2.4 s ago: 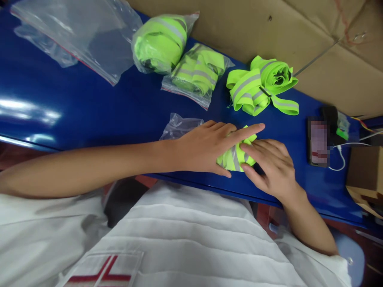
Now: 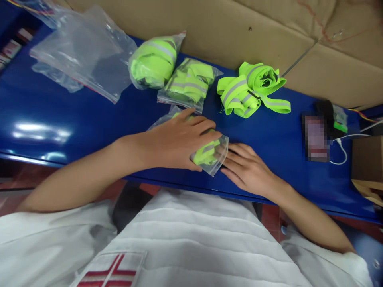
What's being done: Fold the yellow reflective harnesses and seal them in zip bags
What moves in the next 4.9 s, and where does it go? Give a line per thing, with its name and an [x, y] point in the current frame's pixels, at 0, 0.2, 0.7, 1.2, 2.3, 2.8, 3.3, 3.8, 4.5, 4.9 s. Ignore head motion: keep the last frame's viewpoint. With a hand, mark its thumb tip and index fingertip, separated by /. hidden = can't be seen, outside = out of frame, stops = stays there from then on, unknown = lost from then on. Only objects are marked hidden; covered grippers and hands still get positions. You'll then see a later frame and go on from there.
yellow reflective harness: [202, 150] [204, 150] [211, 141] [227, 176] [212, 178] [207, 174] [208, 169] [208, 168] [208, 185] [208, 185]
clear zip bag: [196, 142] [198, 143] [215, 143] [237, 173] [213, 174] [207, 170] [209, 167] [209, 165] [210, 181] [209, 181]
left hand: [200, 163]/[220, 135] [208, 164]/[222, 143] [218, 160]/[231, 134] [239, 201]/[258, 161] [238, 148]/[235, 148] [234, 140]/[231, 146] [234, 135]/[229, 138] [233, 134]/[230, 137] [233, 154]/[238, 155] [230, 153]/[238, 155]
right hand: [223, 173]/[213, 159] [211, 194]/[204, 167] [225, 169]/[218, 159] unknown

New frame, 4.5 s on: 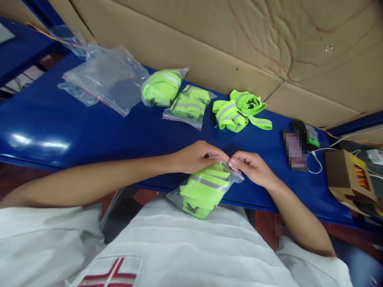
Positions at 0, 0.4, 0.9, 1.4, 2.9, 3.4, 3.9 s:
yellow reflective harness: [205, 190] [204, 190] [204, 189] [206, 186] [212, 186] [213, 186] [214, 189]
clear zip bag: [206, 187] [205, 187] [205, 186] [206, 183] [212, 184] [213, 183] [214, 187]
left hand: [226, 161]/[230, 163] [223, 160]/[230, 162] [223, 159]/[229, 160] [226, 150]/[217, 154] [232, 152]/[223, 154] [224, 147]/[223, 154] [231, 160]/[224, 164]
right hand: [229, 161]/[230, 170] [236, 171]/[229, 168] [242, 172]/[237, 172] [237, 172]/[244, 175] [230, 161]/[232, 162] [230, 160]/[232, 162] [225, 162]/[232, 166]

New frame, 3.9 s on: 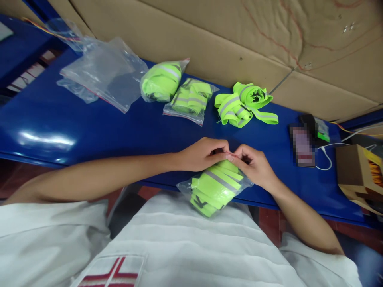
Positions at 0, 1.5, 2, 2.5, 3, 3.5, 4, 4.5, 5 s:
yellow reflective harness: [216, 187] [214, 181] [224, 171] [223, 159] [223, 147] [227, 152] [232, 157] [233, 165] [235, 168]
clear zip bag: [216, 184] [214, 177] [225, 166] [225, 155] [228, 142] [232, 148] [236, 152] [236, 160] [238, 163]
left hand: [234, 156]/[227, 160] [226, 141]/[223, 144] [219, 166]/[231, 134] [212, 165]/[227, 136] [213, 159]/[230, 120] [215, 165]/[230, 133] [218, 172]/[234, 138] [222, 179]/[238, 143] [228, 180]/[240, 150]
right hand: [228, 158]/[235, 162] [234, 156]/[233, 156] [253, 155]/[250, 157] [259, 146]/[258, 149] [266, 149]/[266, 152] [268, 154]/[269, 158] [271, 157]/[273, 161] [263, 156]/[267, 159] [261, 155]/[264, 156]

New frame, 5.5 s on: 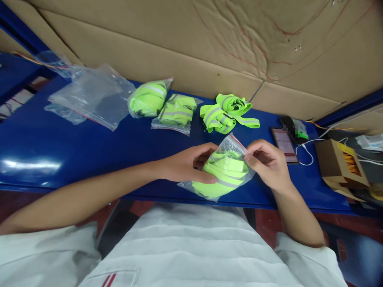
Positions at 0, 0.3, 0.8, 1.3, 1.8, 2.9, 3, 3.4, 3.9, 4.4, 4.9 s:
yellow reflective harness: [221, 174] [221, 176] [219, 176] [217, 180] [169, 81] [170, 91] stops
clear zip bag: [223, 169] [222, 171] [220, 173] [217, 177] [173, 75] [174, 89] stops
yellow reflective harness: [217, 119] [217, 119] [217, 119] [217, 119] [217, 119] [217, 119] [217, 119] [217, 119] [222, 147] [224, 147] [221, 144]
left hand: [218, 184]/[223, 159] [219, 184]/[225, 160] [219, 184]/[223, 164] [220, 183]/[221, 168] [182, 110]/[160, 68] [186, 121]/[191, 112] [197, 137]/[205, 130] [206, 137]/[218, 119] [212, 163]/[221, 159] [204, 171]/[207, 165] [208, 165]/[209, 154]
right hand: [243, 156]/[245, 158] [241, 155]/[243, 157] [240, 153]/[243, 156] [236, 156]/[240, 159] [238, 152]/[238, 141] [224, 162]/[221, 154] [224, 157]/[222, 148] [219, 157]/[217, 150] [229, 153]/[229, 139] [239, 136]/[239, 130] [237, 134]/[232, 128]

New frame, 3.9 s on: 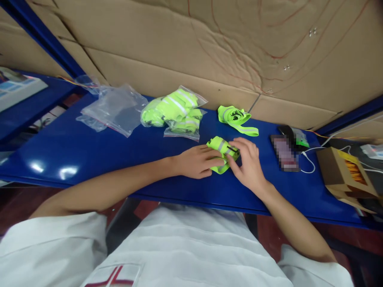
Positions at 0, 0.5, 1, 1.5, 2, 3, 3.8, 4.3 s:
yellow reflective harness: [222, 152] [223, 153] [221, 149] [219, 150] [219, 150] [219, 150] [210, 140] [209, 142]
left hand: [212, 168]/[222, 164] [205, 175]/[208, 170] [209, 169]/[210, 159] [176, 212]/[190, 178] [175, 206]/[185, 177] unknown
right hand: [228, 158]/[228, 145] [238, 142]/[238, 138] [235, 141]/[231, 135] [224, 215]/[218, 187] [223, 214]/[218, 183] [217, 186]/[209, 167] [221, 148]/[220, 134] [221, 152]/[218, 142]

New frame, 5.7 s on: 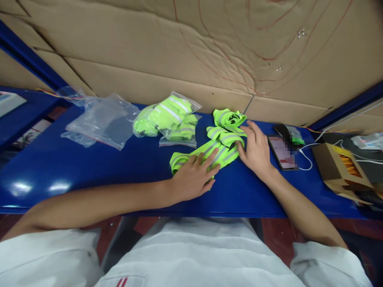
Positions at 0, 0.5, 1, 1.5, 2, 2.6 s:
yellow reflective harness: [212, 151] [212, 152] [208, 158] [210, 158] [202, 162] [204, 162]
left hand: [213, 178]/[218, 167] [210, 181]/[214, 174] [215, 179]/[210, 172] [216, 171]/[217, 165] [215, 171]/[221, 161] [217, 173]/[222, 162]
right hand: [238, 143]/[240, 127] [222, 160]/[216, 149] [245, 138]/[242, 135] [238, 143]/[238, 134] [224, 161]/[221, 152] [228, 158]/[222, 150]

